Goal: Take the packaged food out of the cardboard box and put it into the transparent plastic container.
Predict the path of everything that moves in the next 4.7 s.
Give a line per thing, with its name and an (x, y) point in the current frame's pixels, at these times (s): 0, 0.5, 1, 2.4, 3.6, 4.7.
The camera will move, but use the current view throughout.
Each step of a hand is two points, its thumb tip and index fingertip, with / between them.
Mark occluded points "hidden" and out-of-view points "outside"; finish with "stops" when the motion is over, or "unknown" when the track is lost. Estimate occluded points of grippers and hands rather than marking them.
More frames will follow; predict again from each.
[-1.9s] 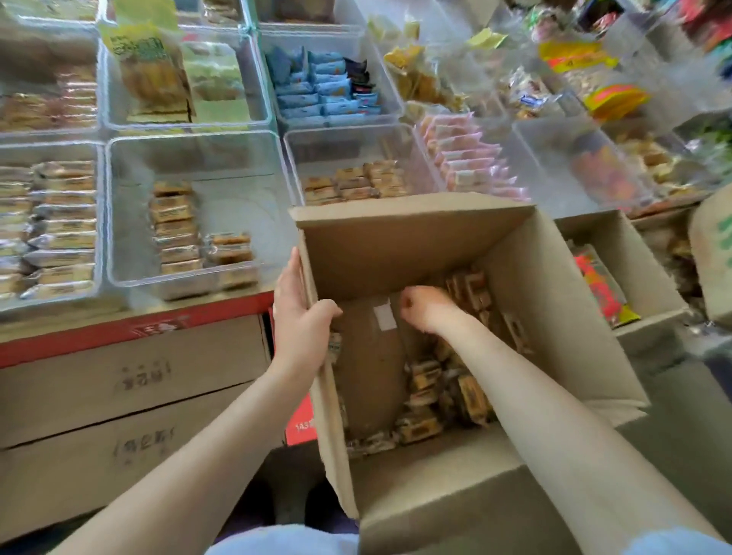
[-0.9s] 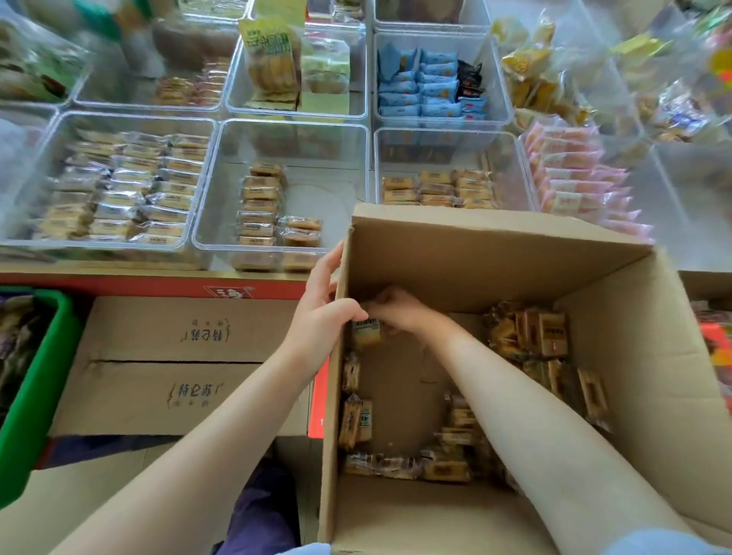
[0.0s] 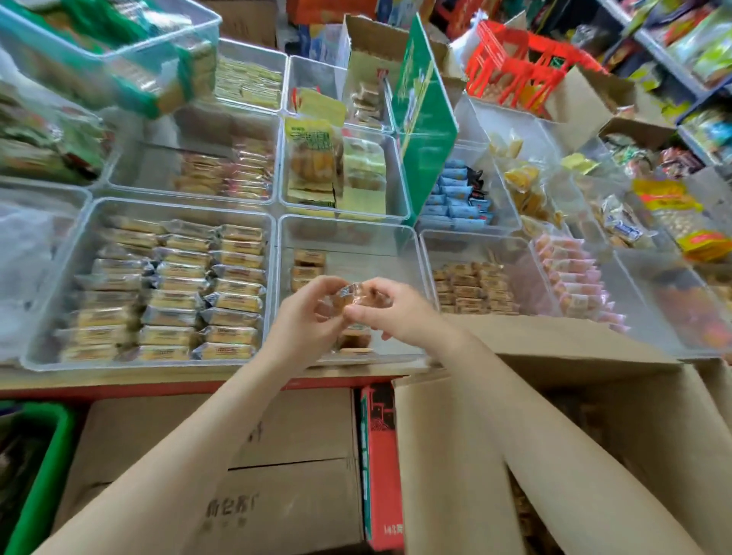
open cardboard box: (572, 446) (572, 446) (572, 446) (512, 474) (560, 438) (560, 438)
wrapped biscuit packet: (357, 299) (350, 277) (343, 316) (349, 311) stops
wrapped biscuit packet: hidden hidden hidden hidden (395, 354) (346, 303)
left hand: (358, 316)/(352, 289) (304, 333)/(294, 306) (303, 335)/(293, 308) (560, 483)/(558, 457) (400, 332)/(399, 347) (307, 334)/(289, 297)
right hand: (349, 308)/(351, 298) (343, 282)/(350, 275) (334, 322)/(353, 298) (624, 483)/(637, 461) (417, 348)/(402, 350) (345, 310)/(347, 291)

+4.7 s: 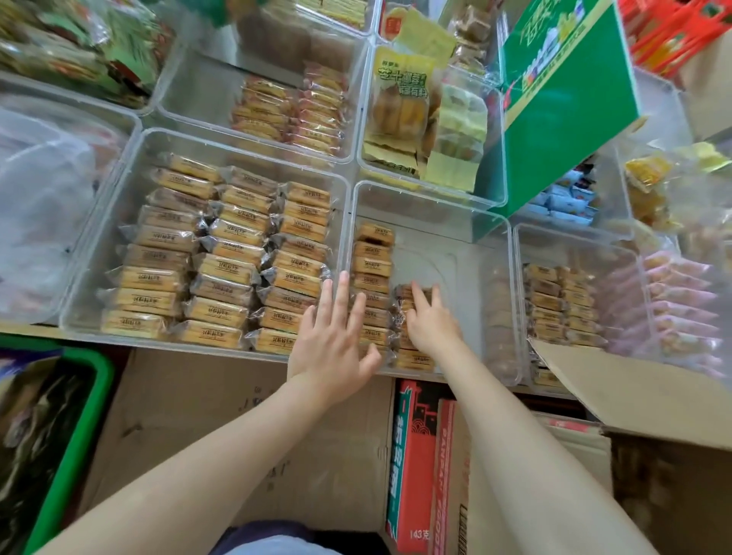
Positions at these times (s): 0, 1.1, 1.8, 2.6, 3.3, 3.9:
open cardboard box: (629, 463) (596, 531) (622, 494) stops
wrapped biscuit packet: hidden hidden (696, 526) (517, 366) (418, 266) (416, 273)
left hand: (375, 339)/(358, 287) (633, 530)/(612, 452) outside/(674, 478) (525, 432)/(463, 299) (371, 323)/(355, 272) (367, 325)/(355, 272)
right hand: (412, 306)/(415, 281) (669, 484)/(677, 462) (722, 529)/(678, 495) (534, 354)/(515, 370) (436, 274)/(425, 257) (407, 307)/(407, 289)

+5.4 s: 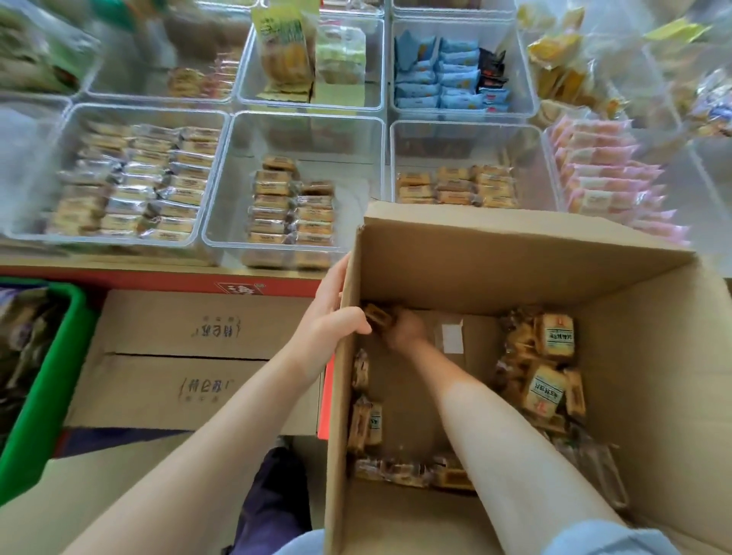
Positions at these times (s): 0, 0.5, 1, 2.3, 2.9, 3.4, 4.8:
open cardboard box: (515, 389) (512, 394) (512, 394) (512, 394) (512, 394) (482, 399) (574, 379)
wrapped biscuit packet: (379, 317) (405, 242) (261, 186) (311, 191) (316, 180) stops
wrapped biscuit packet: (557, 335) hidden hidden hidden hidden (569, 334) (275, 141)
left hand: (369, 328)/(376, 257) (374, 246)/(357, 219) (245, 194)/(243, 155) (232, 223)/(221, 187) (320, 225)/(336, 215) (485, 315)/(509, 233) (229, 209)/(209, 170)
right hand: (377, 326)/(384, 318) (414, 231)/(393, 246) (257, 186)/(259, 164) (288, 193)/(309, 175) (407, 184)/(398, 204) (573, 324)/(590, 326) (280, 141)/(291, 140)

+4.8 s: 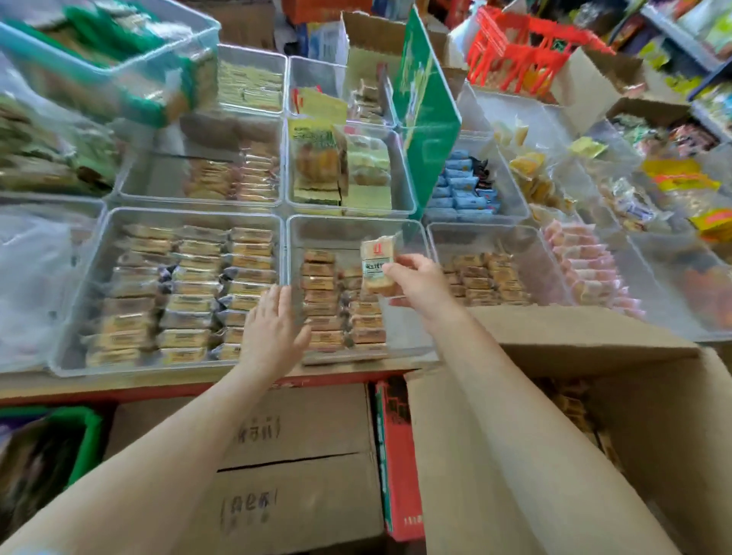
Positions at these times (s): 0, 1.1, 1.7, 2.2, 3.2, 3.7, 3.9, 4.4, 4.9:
open cardboard box: (578, 435) (578, 435) (578, 435) (542, 460) (600, 444) stops
wrapped biscuit packet: (379, 264) (348, 265) (353, 259) stops
wrapped biscuit packet: hidden hidden hidden (573, 408) (495, 352) (394, 285) (399, 298) (401, 344) (398, 347)
left hand: (314, 320)/(286, 281) (302, 322)/(280, 289) (364, 327)/(341, 290) (536, 397)/(526, 329) (518, 404)/(518, 334) (337, 344)/(304, 294) (326, 340)/(301, 299) (328, 345)/(307, 311) (327, 344)/(307, 309)
right hand: (389, 267)/(391, 263) (362, 274)/(353, 255) (451, 304)/(438, 308) (589, 409)/(599, 399) (541, 356)/(527, 326) (395, 292)/(398, 278) (408, 298)/(395, 290) (405, 340)/(395, 337) (399, 342)/(393, 340)

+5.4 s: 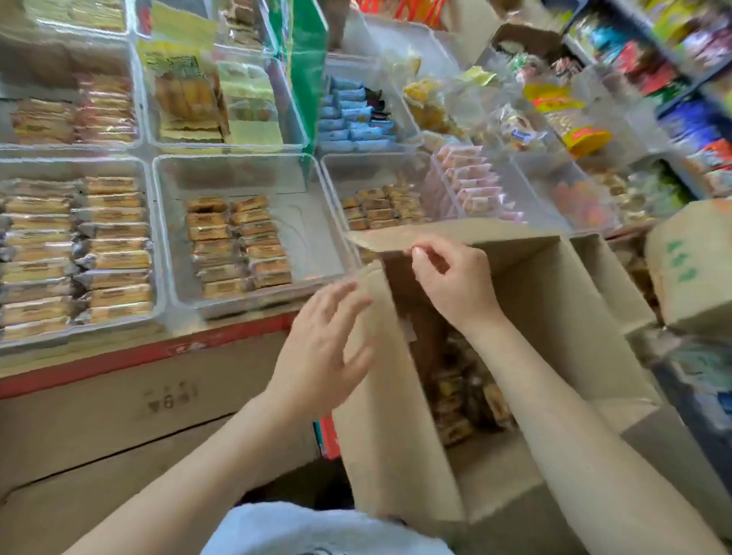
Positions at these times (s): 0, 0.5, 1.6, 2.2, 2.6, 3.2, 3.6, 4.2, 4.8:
open cardboard box: (498, 366) (476, 348) (483, 336) (483, 336) (483, 336) (483, 336) (483, 336) (483, 357) (489, 347)
wrapped biscuit packet: hidden hidden (487, 332) (358, 223) (293, 229) (303, 275) (309, 270) stops
left hand: (361, 332)/(354, 291) (465, 366)/(452, 361) (497, 335)/(478, 316) (266, 263)/(232, 242) (237, 281)/(204, 244) (236, 282)/(207, 246) (231, 280)/(205, 250) (424, 352)/(381, 289) (423, 349)/(382, 295)
right hand: (408, 246)/(396, 246) (484, 400)/(481, 386) (512, 311)/(504, 317) (362, 239)/(367, 221) (305, 227)/(294, 220) (305, 277)/(308, 275) (270, 231)/(264, 235) (420, 309)/(428, 328) (361, 424)/(357, 422)

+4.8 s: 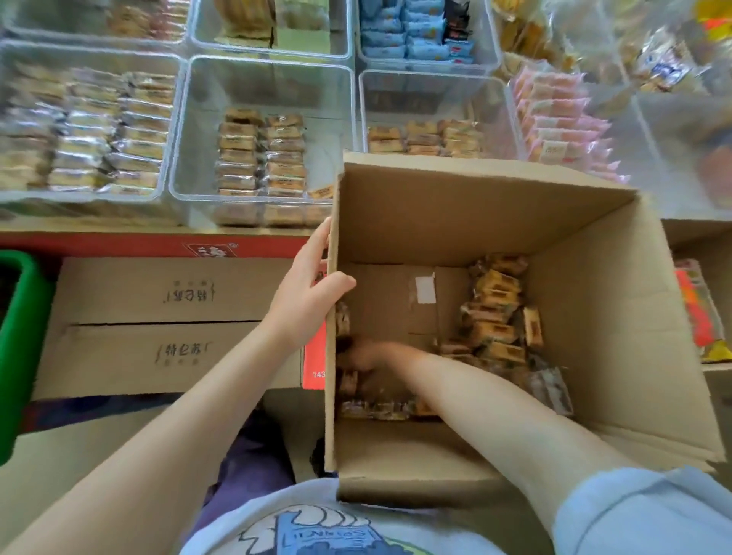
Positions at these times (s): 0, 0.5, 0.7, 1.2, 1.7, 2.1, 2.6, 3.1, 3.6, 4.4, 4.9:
open cardboard box: (498, 320) (500, 299) (500, 299) (500, 299) (500, 299) (500, 299) (500, 299) (500, 299) (500, 299) (500, 299) (496, 332)
wrapped biscuit packet: (348, 380) (382, 236) (347, 195) (291, 101) (300, 137) (312, 164) (315, 180) (316, 184) (317, 187) stops
left hand: (355, 274)/(341, 212) (387, 279)/(356, 191) (354, 227)/(347, 155) (222, 178)/(197, 121) (212, 176)/(190, 131) (216, 179)/(195, 136) (217, 181)/(197, 140) (216, 181)/(198, 141) (217, 181)/(199, 141) (219, 177)/(186, 130) (366, 268)/(341, 190)
right hand: (333, 362)/(334, 360) (397, 223)/(373, 214) (368, 163)/(343, 159) (283, 99)/(310, 87) (315, 132)/(302, 126) (319, 154)/(315, 152) (323, 168)/(313, 171) (317, 171)/(316, 165) (326, 177)/(314, 181) (264, 97)/(262, 124) (427, 256)/(420, 271)

